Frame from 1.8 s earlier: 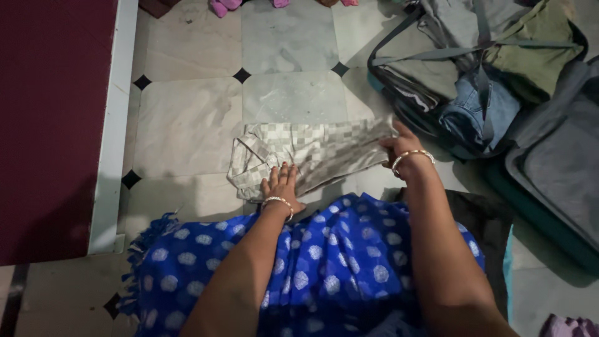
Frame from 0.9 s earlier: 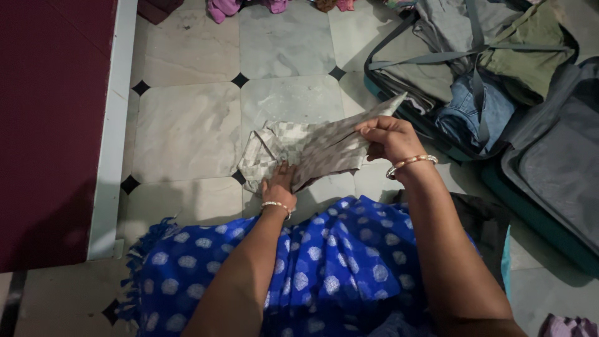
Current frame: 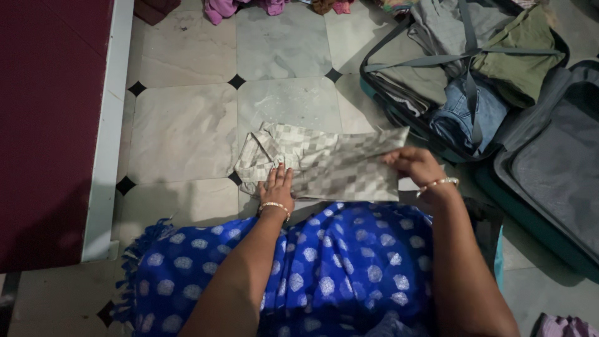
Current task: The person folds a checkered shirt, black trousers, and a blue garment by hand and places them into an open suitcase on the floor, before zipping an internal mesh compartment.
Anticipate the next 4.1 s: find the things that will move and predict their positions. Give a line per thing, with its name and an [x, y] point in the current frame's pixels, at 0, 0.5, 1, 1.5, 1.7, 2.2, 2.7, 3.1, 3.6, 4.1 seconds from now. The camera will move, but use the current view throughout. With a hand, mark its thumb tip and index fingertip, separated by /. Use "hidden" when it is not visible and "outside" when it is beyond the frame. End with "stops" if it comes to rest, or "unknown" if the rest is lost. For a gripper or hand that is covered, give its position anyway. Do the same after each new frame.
checkered shirt: [320, 166] [320, 175] [320, 172] [316, 173] [314, 173] [322, 168] [333, 165] [365, 160] [412, 167] [401, 129]
left hand: [285, 195]/[290, 167] [291, 203]/[293, 177] [265, 184]/[245, 187] [270, 189]/[248, 193] [276, 190]/[252, 199] [273, 180]/[271, 172] [275, 168]/[275, 153] [249, 164]/[262, 130] [279, 173]/[280, 154] [345, 193]/[334, 199]
right hand: [391, 162]/[386, 161] [393, 193]/[389, 190] [402, 185]/[405, 183] [392, 187]/[387, 182] [386, 190]/[381, 183] [396, 193]/[390, 176] [410, 180]/[403, 163] [471, 187]/[462, 152] [520, 133]/[535, 113] [538, 64]/[561, 48]

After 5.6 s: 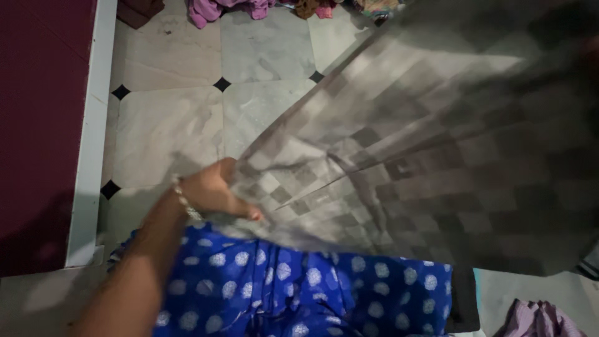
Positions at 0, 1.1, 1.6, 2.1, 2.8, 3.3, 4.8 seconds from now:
checkered shirt: [421, 164] [364, 250] [356, 246] [285, 261] [291, 264] [294, 273] [278, 221]
left hand: [257, 219]/[241, 175] [332, 218]/[306, 175] [362, 269]/[350, 227] [370, 285]/[359, 243] [347, 318]/[354, 308] [316, 249]/[313, 226] [233, 208]/[235, 196]
right hand: [497, 125]/[513, 106] [453, 192]/[464, 202] [450, 192]/[453, 179] [320, 233]/[309, 187] [263, 266]/[263, 225] [324, 226]/[321, 217] [307, 192]/[309, 166]

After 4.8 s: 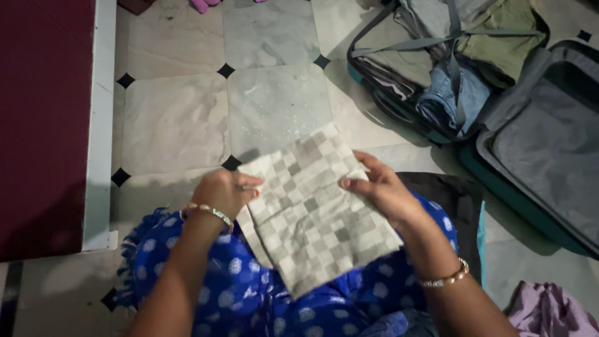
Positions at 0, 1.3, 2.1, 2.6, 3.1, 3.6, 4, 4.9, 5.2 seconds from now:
checkered shirt: [316, 211] [303, 147] [276, 163] [277, 167] [269, 163] stops
left hand: [257, 195]/[260, 183] [302, 172]/[295, 146] [273, 204]/[254, 175] [281, 183]/[271, 160] [335, 157]/[340, 138] [367, 135]/[369, 121] [382, 131]/[384, 115] [392, 134]/[397, 123] [389, 139]/[398, 126]
right hand: [341, 183]/[340, 158] [323, 165]/[317, 141] [309, 188]/[312, 170] [364, 151]/[363, 146] [417, 141]/[424, 132] [420, 132]/[446, 124] [405, 137]/[433, 130] [390, 143]/[422, 135] [425, 151]/[446, 166]

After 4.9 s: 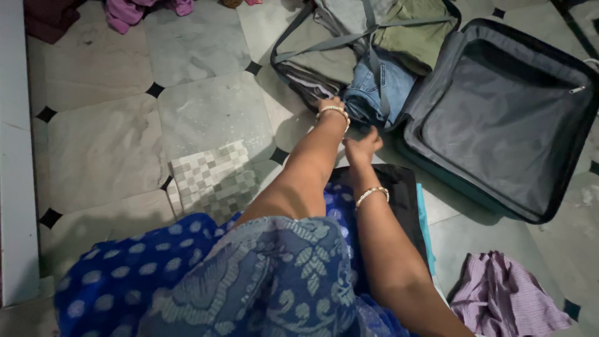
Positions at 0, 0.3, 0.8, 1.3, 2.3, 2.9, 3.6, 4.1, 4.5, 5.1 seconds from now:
open teal suitcase: [427, 77] [427, 77] [427, 77] [427, 77] [427, 77] [395, 90] [388, 94] [385, 93] [375, 77] [363, 78]
left hand: [342, 129]/[346, 117] [339, 135]/[347, 120] [338, 143]/[343, 122] [324, 145]/[326, 122] [294, 159]/[288, 134] [283, 164]/[279, 141] [275, 149]/[272, 147] [271, 150]/[266, 146] [258, 149]/[253, 147] [245, 156]/[241, 148]
right hand: [342, 138]/[373, 127] [376, 143]/[401, 155] [389, 133]/[386, 142] [384, 133]/[379, 137] [354, 138]/[346, 140] [349, 147]/[343, 152] [361, 159]/[354, 167] [355, 154]/[345, 164] [343, 146]/[335, 160] [334, 146]/[326, 164]

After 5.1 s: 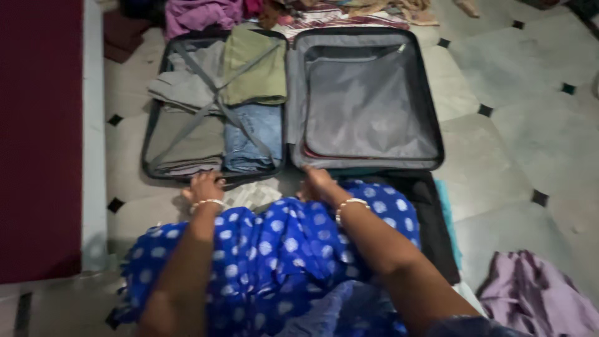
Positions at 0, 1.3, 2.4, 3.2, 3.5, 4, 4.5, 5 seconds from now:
checkered shirt: [243, 197] [243, 197] [241, 199] [281, 155] [331, 180] [353, 170] [340, 203] [379, 141]
grey suitcase divider flap: [363, 107] [376, 100] [412, 110] stops
left hand: [222, 182]/[219, 175] [220, 194]/[215, 201] [219, 195]/[213, 205] [274, 187]/[261, 177] [312, 216]/[330, 208] [281, 194]/[302, 185] [302, 205]/[307, 192] [342, 130]/[343, 125]
right hand: [304, 164]/[299, 182] [369, 137]/[382, 124] [280, 186]/[278, 176] [289, 177]/[278, 176] [336, 172]/[313, 170] [361, 166]/[335, 160] [370, 194]/[360, 187] [402, 132]/[397, 125]

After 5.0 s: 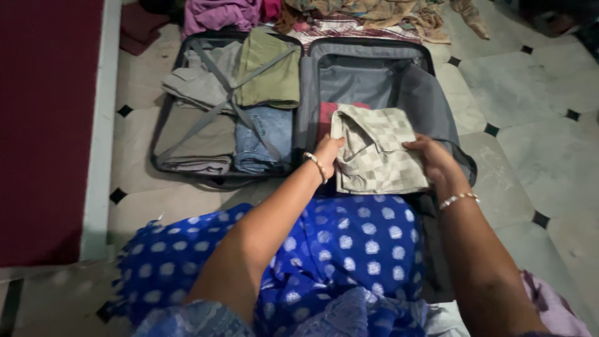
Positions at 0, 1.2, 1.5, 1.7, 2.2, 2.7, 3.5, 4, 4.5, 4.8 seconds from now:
checkered shirt: [378, 150] [362, 159] [359, 158] [374, 140] [389, 140] [390, 137] [388, 137] stops
left hand: [344, 137]/[345, 132] [331, 151]/[336, 147] [331, 152]/[333, 148] [345, 138]/[348, 129] [356, 138]/[358, 124] [336, 163]/[335, 132] [316, 156]/[317, 142] [319, 168]/[317, 157] [318, 166]/[315, 146] [313, 170]/[313, 156]
right hand: [403, 143]/[398, 135] [389, 151]/[392, 145] [385, 155]/[394, 144] [400, 136]/[408, 119] [417, 139]/[426, 126] [368, 151]/[392, 132] [354, 156]/[371, 122] [352, 151]/[360, 135] [349, 167]/[362, 137] [358, 162]/[365, 147]

